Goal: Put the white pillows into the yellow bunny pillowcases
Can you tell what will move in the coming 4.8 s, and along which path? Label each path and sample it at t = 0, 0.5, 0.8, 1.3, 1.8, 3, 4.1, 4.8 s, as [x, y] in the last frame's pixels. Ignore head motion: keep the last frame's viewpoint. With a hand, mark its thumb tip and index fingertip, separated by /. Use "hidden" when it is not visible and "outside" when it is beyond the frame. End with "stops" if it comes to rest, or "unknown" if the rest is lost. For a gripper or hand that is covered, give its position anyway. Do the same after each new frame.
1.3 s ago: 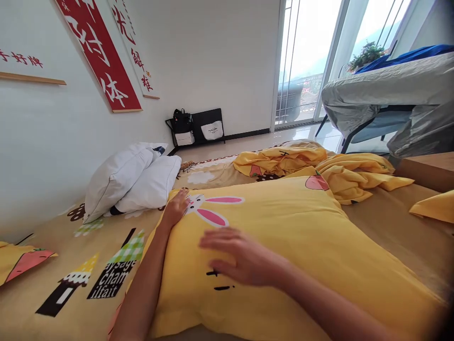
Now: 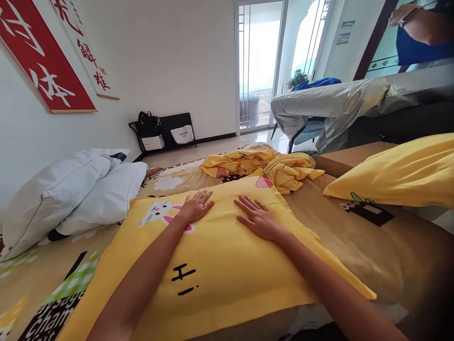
pillow in yellow bunny pillowcase: [216, 251] [213, 253] [201, 257] [207, 250] [201, 248] [206, 246] [194, 245] [209, 246]
left hand: [214, 203]/[212, 193] [215, 200]/[211, 191] [281, 223]/[273, 205] [323, 278]/[320, 255] [322, 277]/[324, 260] unknown
right hand: [235, 219]/[232, 202] [278, 253]/[284, 229] [309, 250]/[308, 241] [243, 193]/[247, 187] [250, 184]/[250, 187] [225, 185]/[226, 188] [183, 210]/[182, 201] [146, 207]/[152, 206]

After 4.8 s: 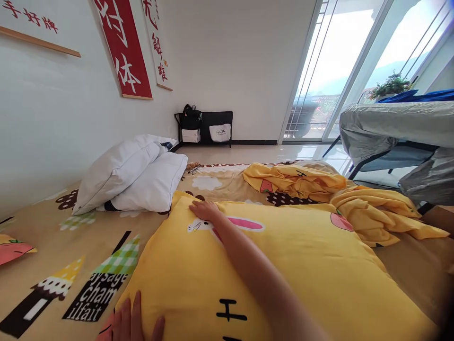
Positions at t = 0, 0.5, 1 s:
pillow in yellow bunny pillowcase: [252, 275] [255, 280] [265, 300]
right hand: [191, 206]/[193, 204] [265, 209]/[262, 209] [367, 266]/[353, 256]

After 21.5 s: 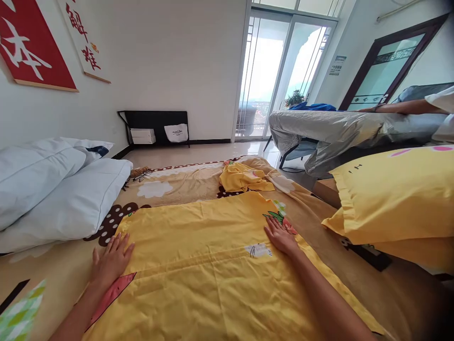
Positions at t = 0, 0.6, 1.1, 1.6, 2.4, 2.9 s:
empty yellow bunny pillowcase: [209, 270] [203, 255] [200, 257] [209, 255] [202, 242] [205, 249]
left hand: [130, 247]/[128, 235] [159, 222]/[155, 212] [148, 222]/[142, 213] [142, 222]/[142, 213] [142, 223]/[137, 214] [131, 263]/[138, 247]
right hand: [265, 227]/[266, 217] [229, 209]/[230, 201] [235, 198]/[238, 193] [176, 221]/[177, 211] [249, 203]/[250, 197] [279, 234]/[276, 223]

